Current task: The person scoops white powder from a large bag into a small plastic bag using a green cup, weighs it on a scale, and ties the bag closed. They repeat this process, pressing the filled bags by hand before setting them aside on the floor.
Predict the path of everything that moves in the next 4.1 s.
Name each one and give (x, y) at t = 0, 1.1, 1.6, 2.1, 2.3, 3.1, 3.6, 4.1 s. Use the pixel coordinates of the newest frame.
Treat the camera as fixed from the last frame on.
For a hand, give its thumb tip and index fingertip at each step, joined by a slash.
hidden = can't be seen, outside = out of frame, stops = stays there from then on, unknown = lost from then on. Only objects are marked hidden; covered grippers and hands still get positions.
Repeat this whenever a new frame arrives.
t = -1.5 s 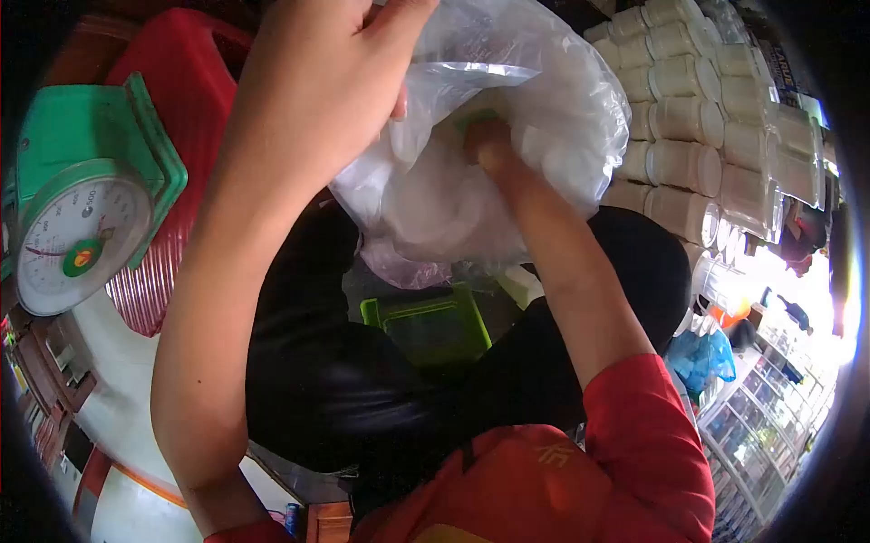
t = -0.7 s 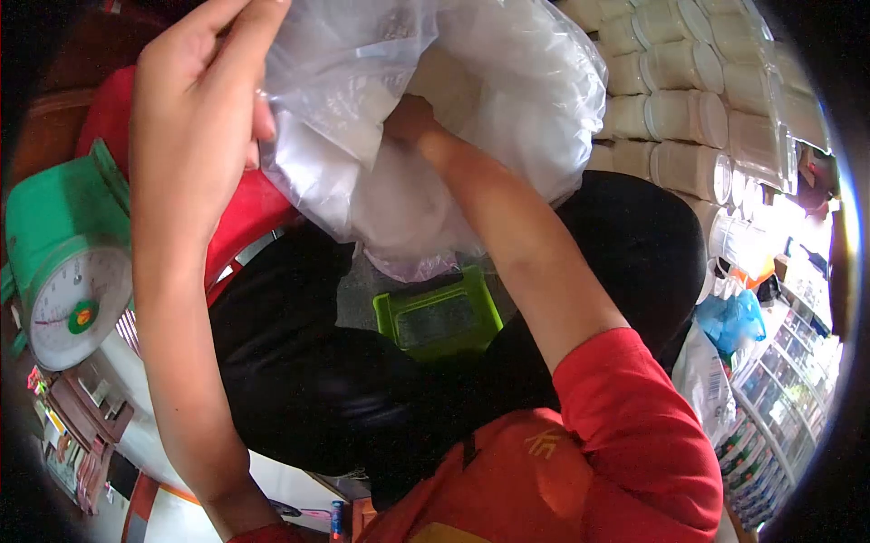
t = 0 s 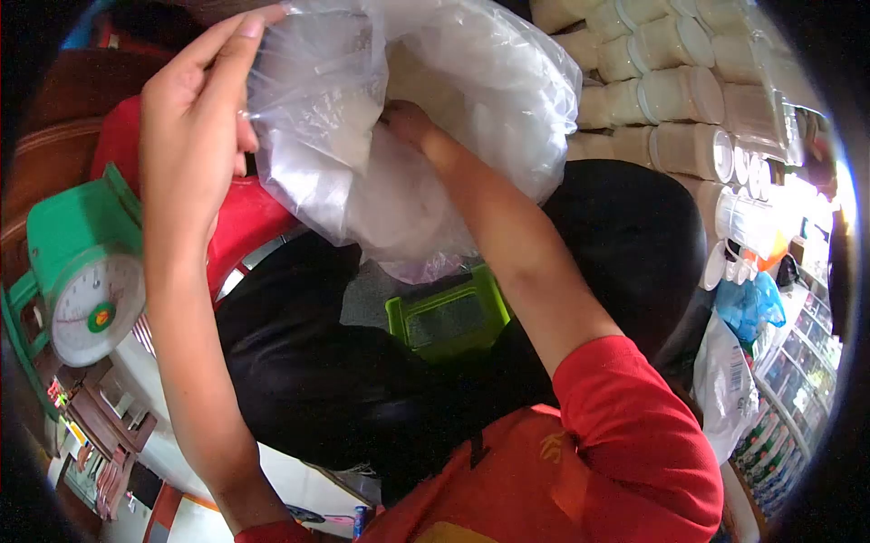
green plastic cup: hidden (544, 98) (502, 66) (463, 70) (453, 70) (382, 77) (335, 79) (337, 61)
small clear plastic bag: (326, 95) (358, 158) (367, 174) (374, 173) (367, 182) (367, 176) (358, 174) (349, 167)
left hand: (256, 23)/(277, 14) (339, 15)/(344, 4) (345, 18)/(357, 34) (353, 22)/(364, 32) (352, 45)/(370, 43) (356, 48)/(384, 32) (340, 29)/(348, 42) (322, 34)/(338, 34)
right hand: (375, 115)/(374, 113) (664, 146)/(622, 165) (620, 53)/(597, 43) (515, 26)/(540, 15) (461, 21)/(516, 2) (361, 67)/(436, 29) (358, 89)/(411, 50) (422, 58)/(445, 37)

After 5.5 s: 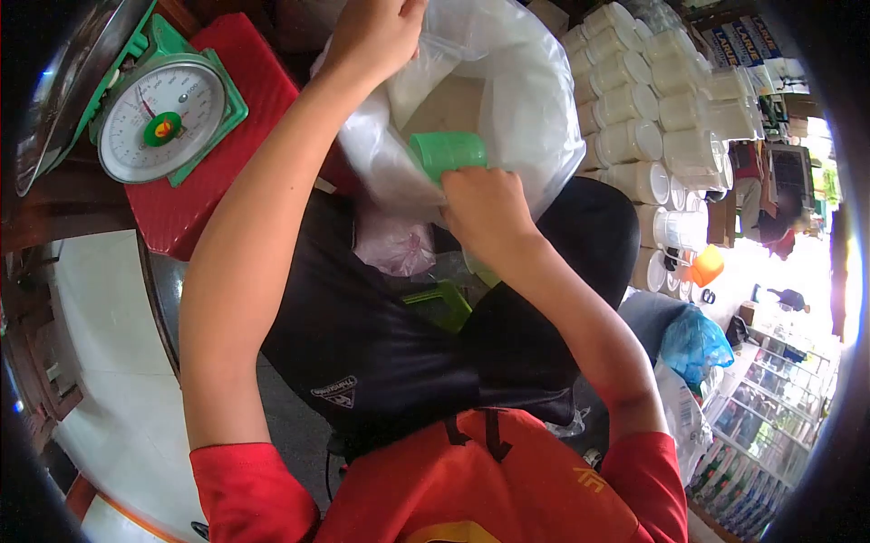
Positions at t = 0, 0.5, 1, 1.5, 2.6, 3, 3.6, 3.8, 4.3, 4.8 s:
green plastic cup: (449, 155) (526, 77) (573, 51) (632, 22) hidden hidden hidden hidden (463, 120) (512, 110)
small clear plastic bag: (419, 76) (408, 84) (415, 80) (422, 86) (418, 84) (426, 67) (427, 70) (421, 78) (406, 96) (414, 102)
large white plastic bag of powder: (462, 111) (452, 128) (459, 126) (483, 112) (471, 121) stops
left hand: outside (415, 2)/(419, 4) (420, 1)/(423, 3) (423, 12)/(428, 12) (407, 36)/(410, 31) (405, 49)/(410, 48) (413, 44)/(416, 42) (410, 46)/(414, 44) (411, 37)/(418, 43) (433, 25)/(434, 25)
right hand: (445, 208)/(460, 197) (563, 89)/(545, 93) (534, 78)/(583, 64) (599, 51)/(616, 28) (462, 89)/(464, 84) (445, 75)/(445, 75) (404, 121)/(401, 123) (400, 124)/(395, 126) (465, 140)/(458, 139) (551, 134)/(532, 151)

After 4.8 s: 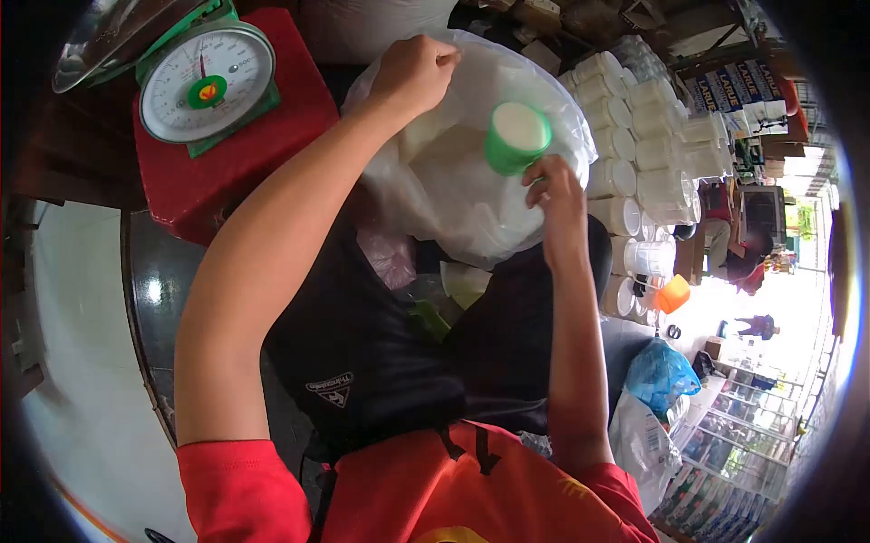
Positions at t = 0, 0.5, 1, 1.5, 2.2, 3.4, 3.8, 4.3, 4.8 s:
green plastic cup: (517, 138) (511, 116) (497, 114) (486, 106) (473, 92) (499, 77) (504, 148) (489, 150) (503, 146)
left hand: (460, 57)/(457, 57) (465, 66)/(464, 65) (468, 74)/(468, 73) (471, 72)/(471, 79) (451, 79)/(455, 90) (442, 87)/(444, 95) (442, 75)/(441, 83) (460, 81)/(458, 78) (449, 76)/(435, 88)
right hand: (547, 161)/(529, 174) (551, 113)/(537, 126) (516, 91)/(511, 112) (488, 90)/(510, 103) (493, 107)/(496, 103) (494, 124)/(492, 120) (508, 132)/(529, 154) (467, 125)/(492, 120) (497, 125)/(510, 130)

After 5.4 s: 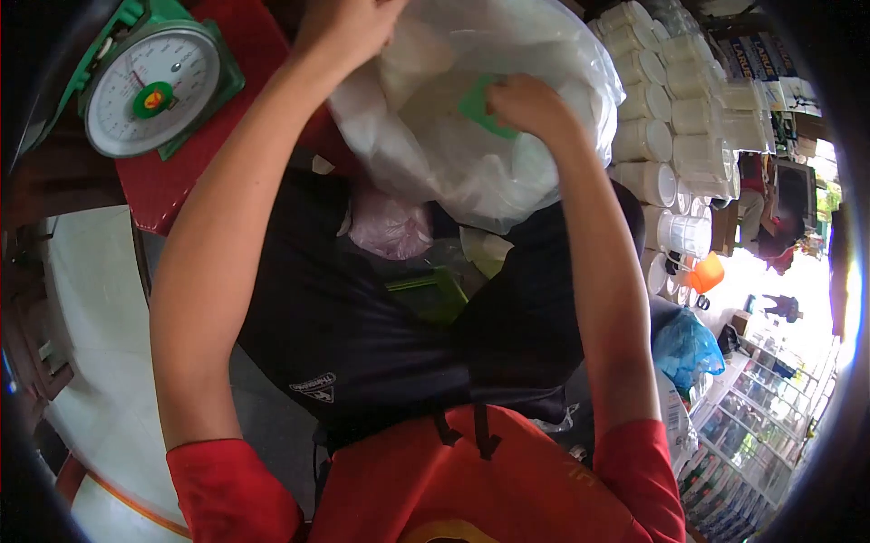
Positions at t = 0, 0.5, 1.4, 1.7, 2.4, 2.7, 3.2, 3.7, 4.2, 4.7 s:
green plastic cup: (488, 106) (444, 127) (400, 151) (431, 117) (494, 123) (548, 92) (526, 64) (516, 70) (511, 79) (503, 71)
small clear plastic bag: (424, 52) (414, 24) (425, 39) (422, 49) (418, 74) (435, 71) (437, 72) (437, 83) (443, 87) (444, 91)
left hand: outside outside outside outside outside (448, 6)/(446, 4) (456, 8)/(451, 10) (463, 12)/(457, 14) (467, 21)/(462, 20) (468, 28)/(463, 25)
right hand: (487, 93)/(491, 102) (416, 81)/(415, 72) (384, 137)/(384, 134) (425, 134)/(420, 134) (538, 147)/(516, 163) (611, 106)/(592, 138) (580, 49)/(573, 74) (555, 46)/(557, 64) (543, 44)/(543, 71) (519, 33)/(529, 66)

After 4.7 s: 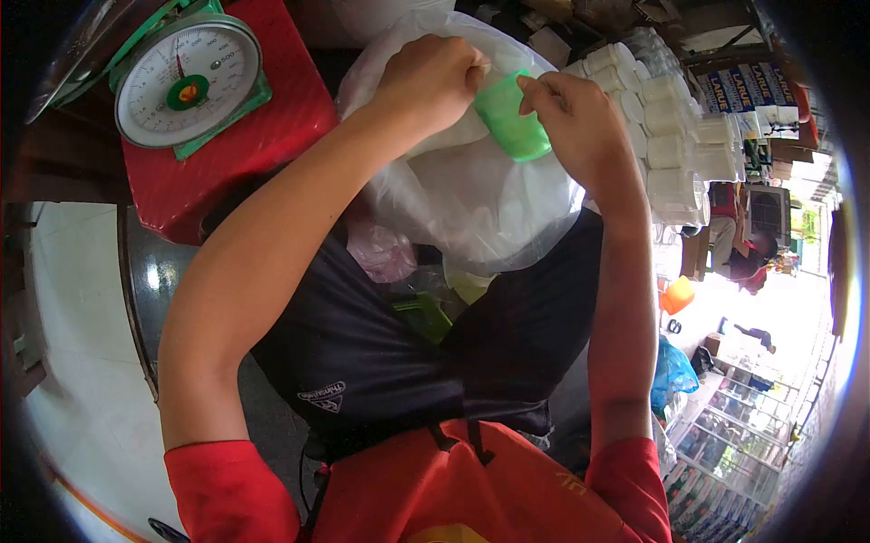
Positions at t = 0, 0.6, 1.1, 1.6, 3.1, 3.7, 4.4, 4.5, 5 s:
green plastic cup: (514, 117) (513, 109) (510, 101) (512, 96) (468, 151) (446, 145) (419, 138) stops
small clear plastic bag: (455, 128) (446, 127) (443, 126) (441, 126) (448, 100) (447, 102) (477, 99) (478, 101) (478, 134)
left hand: (484, 73)/(477, 69) (475, 70)/(475, 64) (465, 67)/(463, 71) (465, 67)/(458, 73) (457, 50)/(455, 44) (458, 56)/(454, 47) (483, 62)/(485, 58) (485, 67)/(492, 62) (484, 96)/(494, 77)
right hand: (532, 86)/(534, 113) (519, 76)/(529, 103) (511, 77)/(525, 95) (504, 76)/(523, 83) (514, 138)/(517, 145) (498, 111)/(494, 121) (514, 130)/(528, 138) (515, 111)/(536, 107) (521, 109)/(518, 120)

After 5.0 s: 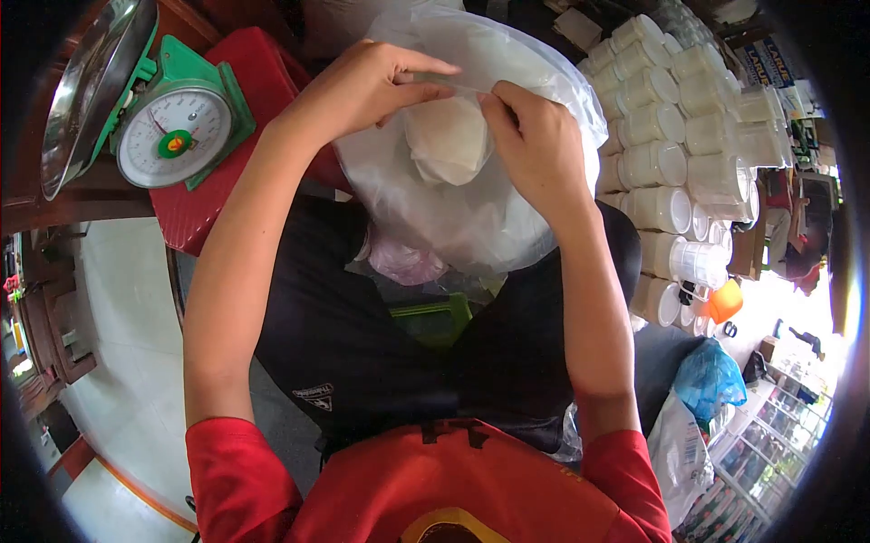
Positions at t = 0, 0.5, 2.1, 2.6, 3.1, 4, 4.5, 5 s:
small clear plastic bag: (447, 136) (467, 117) hidden hidden hidden (51, 137) (58, 137) (63, 127)
left hand: (446, 94)/(460, 70) (436, 90)/(403, 100) unknown
right hand: (488, 101)/(494, 113) (505, 92)/(513, 109) unknown

